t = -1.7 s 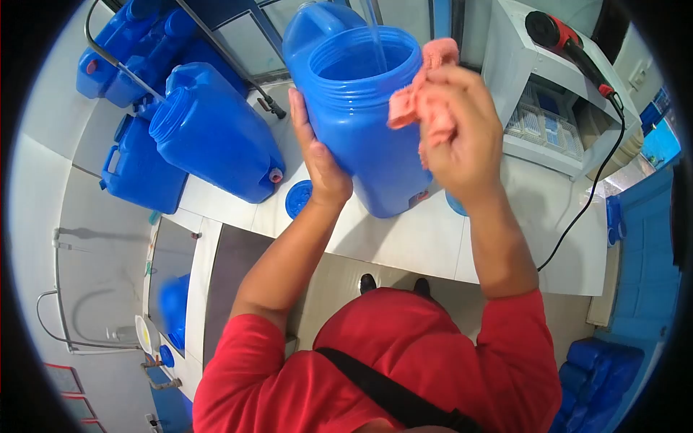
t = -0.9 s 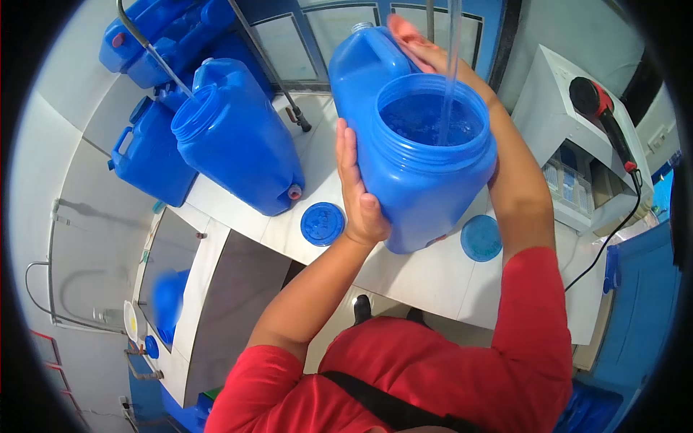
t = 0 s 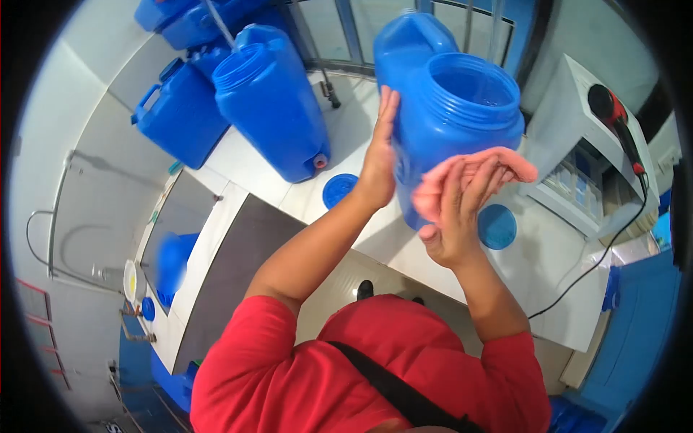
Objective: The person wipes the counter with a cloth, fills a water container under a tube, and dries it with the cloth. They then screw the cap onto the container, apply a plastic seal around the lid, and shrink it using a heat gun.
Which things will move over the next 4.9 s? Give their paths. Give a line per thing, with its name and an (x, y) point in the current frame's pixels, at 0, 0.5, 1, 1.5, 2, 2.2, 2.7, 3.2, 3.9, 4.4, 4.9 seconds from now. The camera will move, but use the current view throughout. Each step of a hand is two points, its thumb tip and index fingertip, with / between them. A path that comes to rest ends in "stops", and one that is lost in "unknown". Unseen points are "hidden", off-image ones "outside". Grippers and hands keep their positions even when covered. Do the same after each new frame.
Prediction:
pink cloth: (460, 176) (382, 100) (377, 136) (369, 55) (389, 174) (445, 224) (515, 123) (488, 188) (492, 231) (525, 234) (541, 241)
large teal screw lid: (496, 226) (496, 226) (496, 226) (496, 226) (496, 226) (496, 226) (496, 226) (496, 226) (490, 215) (518, 228) (565, 214)
left hand: (406, 156)/(386, 93) (410, 125)/(408, 113) (385, 146)/(393, 136) (379, 66)/(387, 57) (405, 199)/(398, 182) (434, 271)/(446, 249) (434, 170)/(393, 103) (438, 177)/(398, 106) (473, 264)/(482, 225) (512, 200)/(531, 200) (545, 201)/(559, 197)
right hand: (427, 228)/(457, 159) (534, 183)/(543, 149) (482, 119)/(482, 114) (492, 127)/(485, 121) (498, 205)/(489, 198) (467, 222)/(441, 205) (528, 106)/(516, 85) (477, 195)/(509, 170) (482, 237)/(503, 205) (514, 237)/(539, 211) (519, 265)/(542, 225)

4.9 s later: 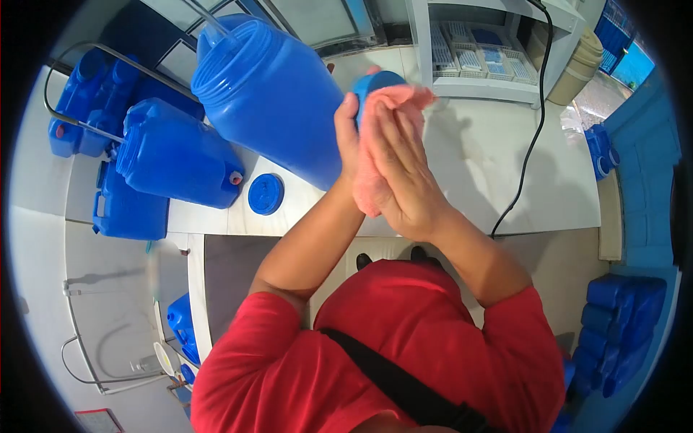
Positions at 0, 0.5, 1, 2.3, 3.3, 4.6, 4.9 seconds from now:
pink cloth: (381, 135) (368, 139) (385, 104) (247, 20) (197, 116) hidden hidden
large teal screw lid: (378, 89) (423, 124) (421, 186) (396, 168) stops
left hand: (356, 93)/(396, 76) (441, 156)/(400, 81) (435, 196)/(425, 153) (304, 154)/(219, 136) (215, 112)/(206, 87) (219, 106)/(203, 113) (219, 107)/(213, 112)
right hand: (370, 177)/(370, 118) (426, 124)/(402, 118) (396, 93)/(383, 86) (250, 30)/(248, 31) (282, 123)/(270, 93) (346, 66)/(343, 62) (347, 70)/(346, 64)

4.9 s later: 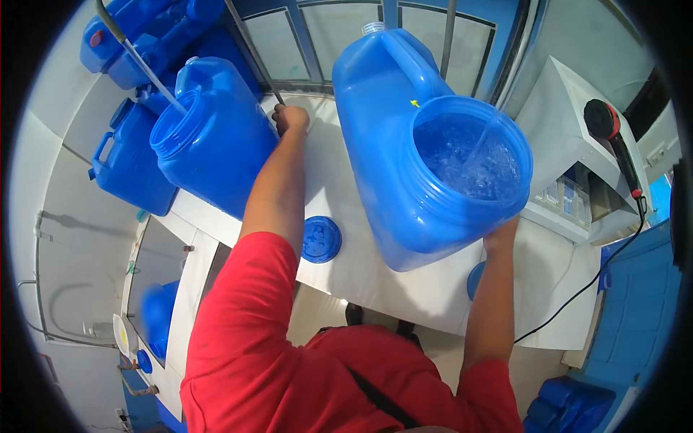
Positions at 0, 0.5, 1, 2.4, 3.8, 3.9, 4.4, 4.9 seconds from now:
pink cloth: hidden (333, 147) (337, 138) (474, 283) (474, 242) (485, 251) (394, 274) (350, 178)
red valve handle: (281, 113) (293, 130) stops
left hand: (295, 111)/(284, 111) (317, 138)/(312, 107) (336, 128)/(346, 108) (443, 331)/(464, 320) (427, 262)/(371, 171) (431, 260)/(373, 170) (381, 386)/(341, 285) (343, 163)/(359, 158)
right hand: (493, 183)/(490, 173) (515, 240)/(512, 215) (493, 248)/(496, 210) (496, 284)/(476, 262) (487, 199)/(476, 184) (494, 248)/(486, 212) (401, 322)/(401, 273) (481, 157)/(474, 149)

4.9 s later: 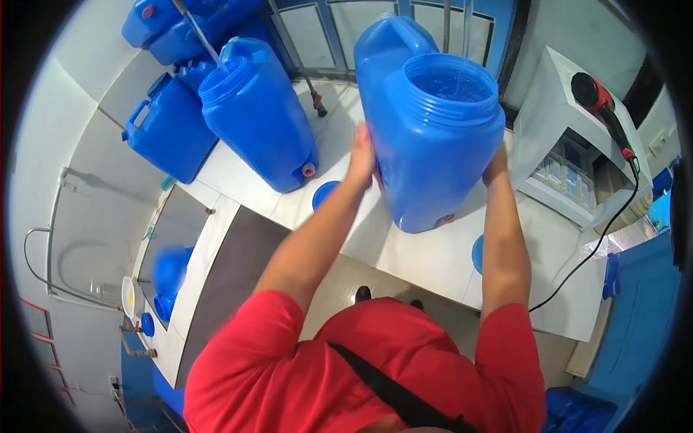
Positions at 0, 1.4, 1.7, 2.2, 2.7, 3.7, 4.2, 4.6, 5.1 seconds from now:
pink cloth: (366, 141) (343, 134) (345, 134) (348, 134) (480, 281) (629, 127) (651, 122) (625, 193) (519, 81)
large teal screw lid: (480, 254) (480, 254) (480, 254) (480, 254) (480, 254) (442, 68) (438, 87) (445, 77) (452, 87)
left hand: (361, 126)/(375, 126) (349, 118)/(340, 113) (338, 107)/(333, 97) (351, 117)/(347, 113) (491, 235)/(494, 212) (501, 95)/(477, 36) (506, 101)/(467, 52) (502, 75)/(454, 29) (472, 125)/(356, 30)
right hand: (481, 126)/(476, 122) (470, 143)/(473, 136) (489, 231)/(497, 218) (497, 258)/(502, 248) (491, 262)/(478, 255) (623, 127)/(629, 112) unknown

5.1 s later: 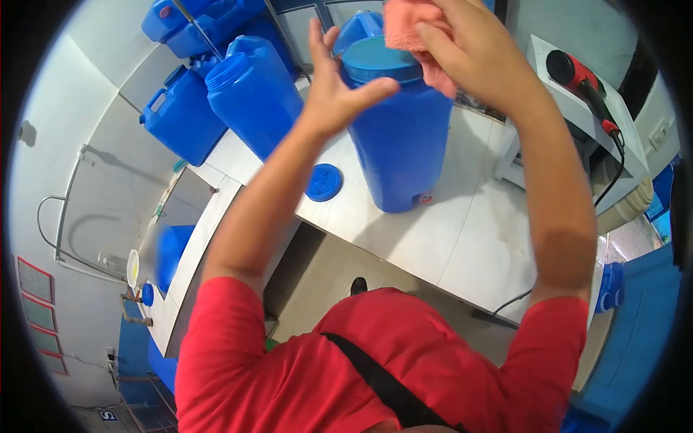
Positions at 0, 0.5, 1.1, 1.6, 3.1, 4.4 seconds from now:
pink cloth: (417, 38) (473, 67) (401, 87) (485, 95) (456, 71) (471, 69)
left hand: (398, 88)/(310, 26) (402, 90)/(296, 36) (403, 99)/(294, 34) (400, 96)/(300, 33) stops
right hand: (427, 23)/(414, 1) (440, 46)/(425, 44) (385, 91)/(371, 78) (441, 75)/(440, 57) (422, 66)/(407, 49) (427, 43)/(424, 44)

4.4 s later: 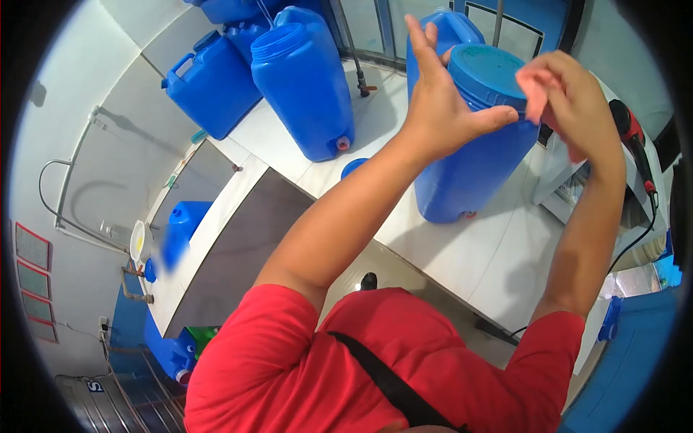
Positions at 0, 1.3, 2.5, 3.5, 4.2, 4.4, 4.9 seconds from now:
pink cloth: (539, 95) hidden hidden (656, 172) stops
printed plastic seals: hidden hidden (524, 236) (462, 233) (470, 237) (488, 216) (553, 244)
left hand: (508, 126)/(403, 23) (511, 116)/(422, 23) (530, 217)/(528, 220) (469, 253)/(467, 244) (480, 238)/(480, 226) (490, 223)/(490, 208) (393, 115)/(387, 99)
right hand: (541, 76)/(535, 74) (658, 189)/(657, 178) (520, 256)/(527, 248) (585, 165)/(585, 162) (530, 233)/(537, 222) (492, 236)/(505, 215) (569, 272)/(549, 269)

